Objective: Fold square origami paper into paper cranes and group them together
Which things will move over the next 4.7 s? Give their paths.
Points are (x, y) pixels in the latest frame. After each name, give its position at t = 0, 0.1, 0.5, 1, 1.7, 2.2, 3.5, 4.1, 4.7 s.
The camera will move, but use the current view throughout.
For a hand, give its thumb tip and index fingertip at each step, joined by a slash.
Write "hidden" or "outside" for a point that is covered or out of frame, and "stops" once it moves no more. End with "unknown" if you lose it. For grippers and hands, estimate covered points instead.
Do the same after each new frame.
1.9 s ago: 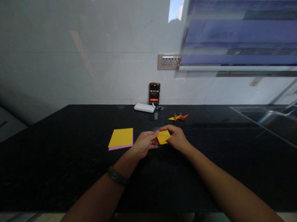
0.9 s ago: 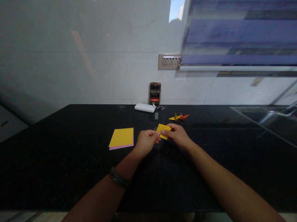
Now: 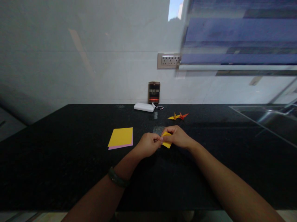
folded yellow origami paper: (167, 139) (167, 140) (167, 136) (161, 127) (162, 132) (159, 131) (156, 126) (155, 125) (158, 126)
left hand: (162, 141)/(161, 147) (163, 141)/(161, 147) (163, 138)/(162, 146) (159, 131)/(159, 135) (165, 141)/(163, 145) (162, 133)/(161, 135) (156, 127)/(158, 131) (155, 126)/(156, 130) (158, 127)/(159, 131)
right hand: (161, 139)/(162, 139) (161, 138)/(162, 139) (169, 120)/(164, 132) (159, 133)/(160, 136) (160, 134)/(162, 132) (164, 125)/(162, 128) (164, 127)/(161, 121) (164, 127)/(164, 125) (162, 127)/(163, 129)

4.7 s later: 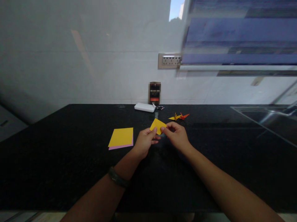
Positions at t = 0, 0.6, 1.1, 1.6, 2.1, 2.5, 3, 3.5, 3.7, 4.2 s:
folded yellow origami paper: (158, 126) (160, 132) (160, 133) (160, 135) (158, 134) (158, 134) (157, 134) (157, 134) (157, 135) (156, 137)
right hand: (162, 128)/(164, 129) (163, 129)/(161, 129) (162, 130)/(160, 130) (161, 131)/(159, 133) (160, 132)/(160, 130) (162, 132)/(157, 129) (161, 135)/(156, 130) (160, 136)/(155, 131) (160, 136)/(155, 132) (159, 137)/(154, 134)

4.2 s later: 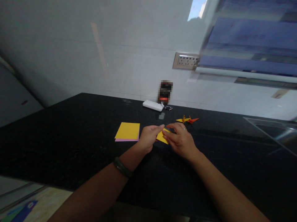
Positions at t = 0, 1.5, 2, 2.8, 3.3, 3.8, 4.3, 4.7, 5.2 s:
folded yellow origami paper: (163, 136) (164, 135) (164, 135) (165, 136) (170, 134) (163, 130) (163, 131) (165, 129) (167, 129)
left hand: (165, 126)/(164, 131) (165, 127)/(163, 129) (169, 132)/(165, 133) (166, 128)/(164, 132) (168, 134)/(167, 136) (164, 127)/(163, 131) (162, 128)/(163, 130) (163, 129)/(165, 129) (167, 133)/(169, 132)
right hand: (166, 136)/(161, 133) (164, 134)/(167, 138) (165, 135)/(167, 138) (165, 135)/(168, 139) (172, 129)/(173, 134) (172, 134)/(171, 130) (170, 137)/(170, 132) (168, 135)/(165, 134) (170, 130)/(170, 131)

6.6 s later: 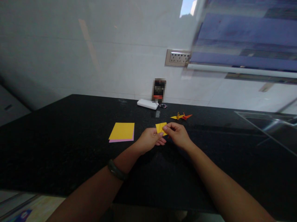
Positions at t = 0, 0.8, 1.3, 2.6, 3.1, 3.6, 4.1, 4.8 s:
folded yellow origami paper: (161, 129) (162, 128) (165, 129) (166, 126) (168, 129) (162, 124) stops
left hand: (165, 133)/(165, 138) (164, 131)/(165, 136) (162, 126)/(165, 134) (164, 131)/(165, 135) (165, 134)/(165, 138) (158, 125)/(157, 123) (158, 127)/(156, 120) (160, 127)/(161, 124)
right hand: (163, 128)/(163, 130) (166, 124)/(167, 123) (164, 126)/(164, 129) (164, 125)/(164, 131) (166, 124)/(168, 129) (165, 127)/(164, 126) (164, 130)/(162, 130) (166, 126)/(165, 127)

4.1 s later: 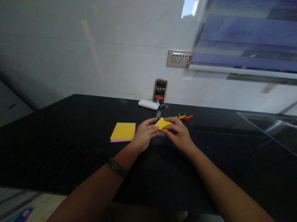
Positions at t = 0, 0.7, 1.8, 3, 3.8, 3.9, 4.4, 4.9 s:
folded yellow origami paper: (163, 124) (164, 124) (164, 124) (165, 126) (163, 126) (163, 126) (162, 129) (161, 130)
left hand: (160, 127)/(157, 120) (161, 127)/(162, 125) (161, 128)/(163, 127) (162, 125)/(161, 133) (160, 124)/(161, 126) stops
right hand: (165, 130)/(163, 130) (167, 126)/(166, 128) (164, 129)/(168, 120) (163, 130)/(164, 131) (161, 129)/(161, 130) (160, 130)/(160, 130) (165, 126)/(164, 125) (166, 133)/(159, 127)

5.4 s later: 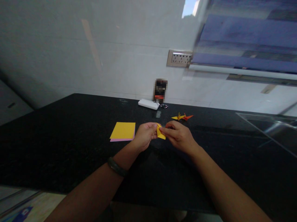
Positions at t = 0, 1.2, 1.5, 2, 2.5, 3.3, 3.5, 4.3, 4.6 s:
left hand: (160, 124)/(162, 128) (161, 126)/(161, 127) (161, 126)/(160, 128) (163, 128)/(161, 130) (162, 124)/(162, 130) (161, 126)/(162, 129) (160, 125)/(161, 129) (158, 122)/(156, 129) (160, 123)/(158, 129)
right hand: (166, 133)/(159, 130) (161, 132)/(161, 138) (161, 132)/(163, 138) (162, 132)/(164, 138) (163, 132)/(164, 137) (159, 134)/(164, 139) (159, 133)/(163, 139) (160, 130)/(161, 136) (161, 129)/(160, 135)

